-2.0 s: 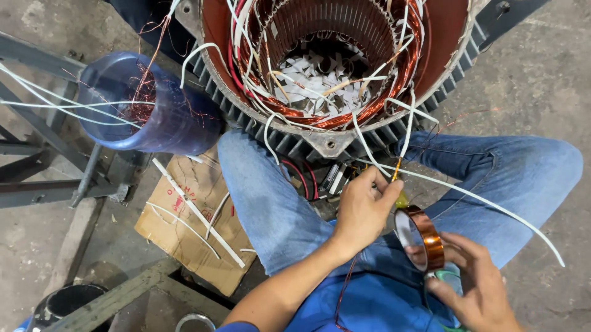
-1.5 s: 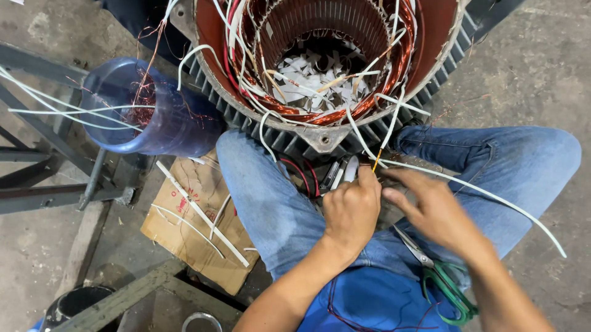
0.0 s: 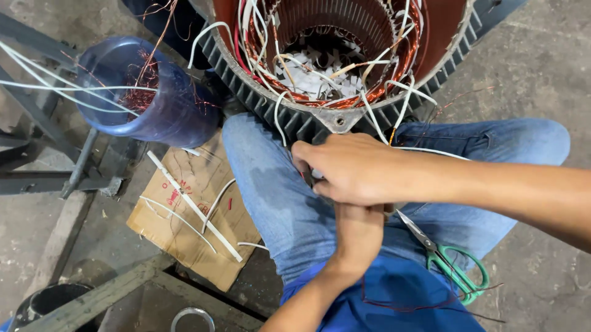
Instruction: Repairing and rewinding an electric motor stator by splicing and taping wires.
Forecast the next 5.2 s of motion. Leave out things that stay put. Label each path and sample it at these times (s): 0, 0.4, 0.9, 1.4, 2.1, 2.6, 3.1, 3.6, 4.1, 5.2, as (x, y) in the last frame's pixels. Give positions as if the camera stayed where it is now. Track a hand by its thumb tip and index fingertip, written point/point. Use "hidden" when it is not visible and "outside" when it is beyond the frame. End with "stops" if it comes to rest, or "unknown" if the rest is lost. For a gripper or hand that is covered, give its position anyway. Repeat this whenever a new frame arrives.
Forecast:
amber polyimide tape roll: (315, 175) (399, 189) (393, 208) (375, 196) (345, 178) (344, 167) (416, 210) (390, 194) hidden hidden
twisted copper lead wire with white sleeve: (391, 140) (395, 152) (386, 155) (389, 146) (392, 135) (392, 139) (387, 162) (382, 155) (398, 115) (379, 135)
left hand: (380, 189)/(382, 197) (376, 166)/(389, 162) (391, 160)/(387, 156) (371, 172)/(370, 157) (378, 184)/(377, 177) (377, 199)/(378, 193) (378, 169)/(389, 166) (380, 167)/(375, 162) (363, 180)/(364, 175) (374, 181)/(368, 165)
right hand: (318, 193)/(308, 167) (421, 229)/(430, 201) (411, 245)/(414, 230) (365, 143)/(363, 128) (327, 183)/(305, 172) (354, 195)/(330, 147) (422, 248)/(435, 214) (397, 231)/(398, 196) (324, 155)/(329, 149) (301, 185)/(286, 180)

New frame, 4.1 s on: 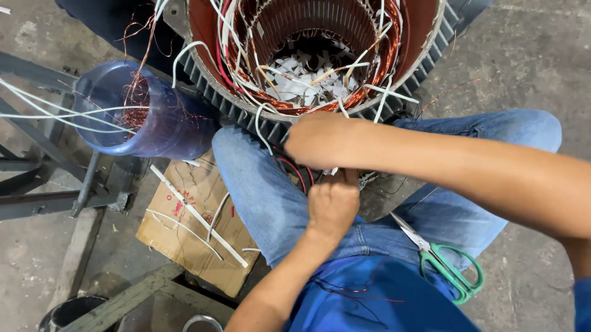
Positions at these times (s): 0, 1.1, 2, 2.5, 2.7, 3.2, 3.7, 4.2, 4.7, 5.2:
amber polyimide tape roll: hidden hidden (364, 215) (353, 183) (315, 164) (337, 180) (361, 198) (389, 219) (368, 225) (324, 176)
twisted copper lead wire with white sleeve: (377, 118) (355, 142) (356, 161) (352, 159) (355, 153) (361, 136) (354, 156) (369, 177) (359, 174) (353, 165)
left hand: (348, 185)/(348, 181) (354, 187)/(347, 172) (349, 169)/(350, 180) (348, 172)/(344, 171) (335, 181)/(335, 169) (355, 187)/(350, 186) (345, 210)/(342, 201) (354, 197)/(365, 191) (364, 182)/(349, 195) (341, 183)/(340, 190)
right hand: (303, 166)/(308, 158) (285, 197)/(272, 192) (379, 254)/(387, 227) (384, 188)/(379, 174) (323, 157)/(321, 144) (297, 182)/(294, 176) (281, 199)/(260, 165) (391, 254)/(408, 228) (388, 245)/(384, 229) (388, 189)/(378, 175)

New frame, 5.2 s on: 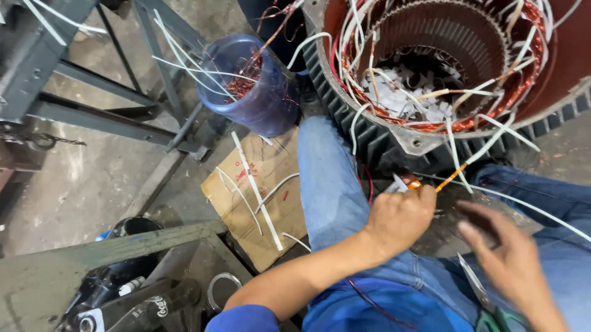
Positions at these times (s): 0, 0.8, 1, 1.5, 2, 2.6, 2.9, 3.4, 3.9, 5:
amber polyimide tape roll: (406, 184) (394, 191) (403, 201) (436, 237) (427, 248) (388, 171) (380, 172) (361, 174) (430, 249) (389, 165)
twisted copper lead wire with white sleeve: (443, 184) (453, 164) (446, 174) (445, 194) (442, 193) (429, 184) (459, 146) (445, 162) (441, 194) (430, 172)
left hand: (421, 197)/(418, 205) (411, 213)/(408, 216) (405, 223)/(408, 216) (415, 217)/(435, 209) (445, 201)/(419, 207) (411, 197)/(409, 201) (412, 207)/(409, 212) (404, 217)/(407, 210) (421, 206)/(435, 203) (415, 193)/(418, 186)
right hand: (474, 222)/(465, 204) (373, 205)/(354, 195) (365, 195)/(339, 165) (442, 284)/(465, 256) (427, 285)/(428, 263) (450, 186)/(444, 163) (372, 186)/(380, 171) (375, 201)/(351, 140) (431, 299)/(462, 258) (425, 166)/(425, 144)

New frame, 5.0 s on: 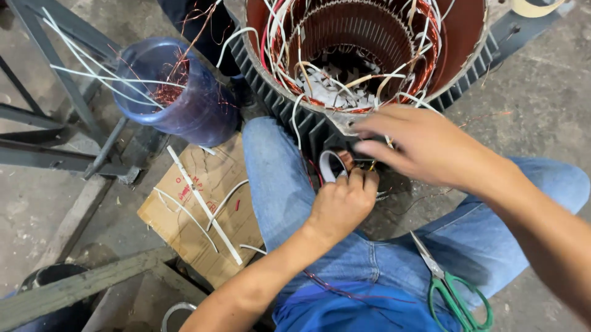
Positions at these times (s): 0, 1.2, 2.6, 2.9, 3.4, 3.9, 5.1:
amber polyimide tape roll: (336, 165) (321, 177) (333, 160) (333, 165) (332, 174) (332, 186) (359, 192)
twisted copper lead wire with white sleeve: (372, 166) (373, 163) (373, 161) (394, 142) (382, 153) (374, 171) (368, 163)
left hand: (363, 187)/(364, 180) (347, 213)/(352, 208) (355, 185)/(355, 183) (361, 194)/(360, 188) (357, 192)/(353, 192) (355, 215)/(358, 195) (354, 182)/(351, 182)
right hand: (365, 160)/(362, 140) (320, 201)/(318, 165) (391, 167)/(390, 115) (322, 185)/(333, 168) (291, 184)/(283, 156) (318, 225)/(316, 202) (381, 222)/(375, 191)

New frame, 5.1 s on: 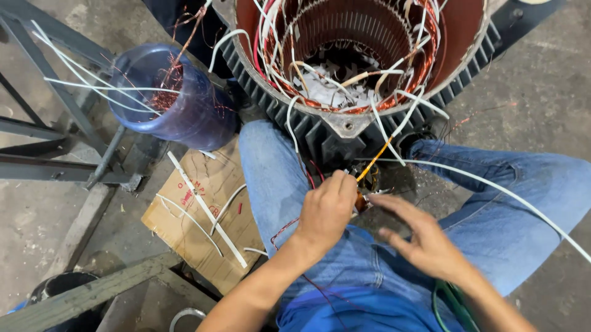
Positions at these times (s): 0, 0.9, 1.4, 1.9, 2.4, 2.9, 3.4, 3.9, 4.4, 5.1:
amber polyimide tape roll: (358, 201) (358, 224) (358, 239) (363, 242) (328, 199) (335, 186) (291, 178) (306, 209) (357, 256) (333, 210)
twisted copper lead wire with white sleeve: (366, 171) (378, 163) (381, 179) (366, 183) (351, 184) (364, 179) (372, 147) (369, 175) (370, 184) (367, 170)
left hand: (352, 191)/(349, 191) (362, 218)/(358, 209) (359, 209)/(380, 204) (363, 202)/(357, 203) (333, 211)/(334, 193) (347, 204)/(342, 193) (343, 206)/(342, 195) (343, 213)/(343, 198) (356, 194)/(362, 196) (348, 198)/(348, 196)
right hand: (382, 231)/(375, 200) (277, 196)/(269, 168) (359, 287)/(362, 279) (369, 281)/(377, 253) (359, 244)/(350, 219) (306, 202)/(301, 185) (289, 181)/(275, 150) (310, 233)/(305, 203) (359, 305)/(373, 287) (386, 210)/(372, 182)

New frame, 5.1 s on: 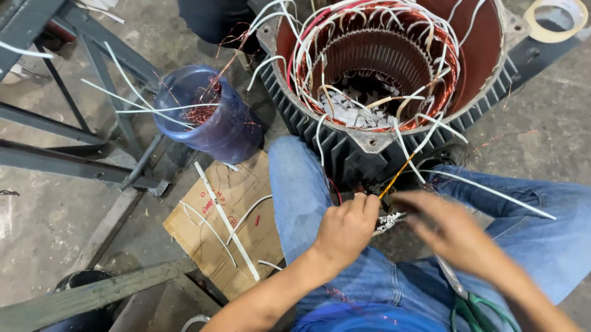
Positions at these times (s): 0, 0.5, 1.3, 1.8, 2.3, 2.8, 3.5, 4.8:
amber polyimide tape roll: (352, 222) (340, 197) (326, 195) (366, 254) (373, 253) (349, 202) (342, 213) (384, 275)
twisted copper lead wire with white sleeve: (388, 186) (389, 196) (404, 158) (393, 205) (387, 196) (417, 162) (410, 163) (390, 213)
left hand: (368, 212)/(368, 209) (375, 218)/(370, 220) (366, 221)/(368, 211) (368, 230)/(383, 221) (379, 217)/(367, 220) (373, 225)/(372, 223) (381, 232)/(378, 229) (387, 233)/(376, 231)
right hand: (404, 227)/(392, 198) (333, 215)/(322, 201) (305, 199)/(291, 176) (368, 295)/(377, 280) (384, 294)/(388, 286) (358, 197)/(352, 182) (335, 226)/(306, 196) (392, 307)/(388, 284)

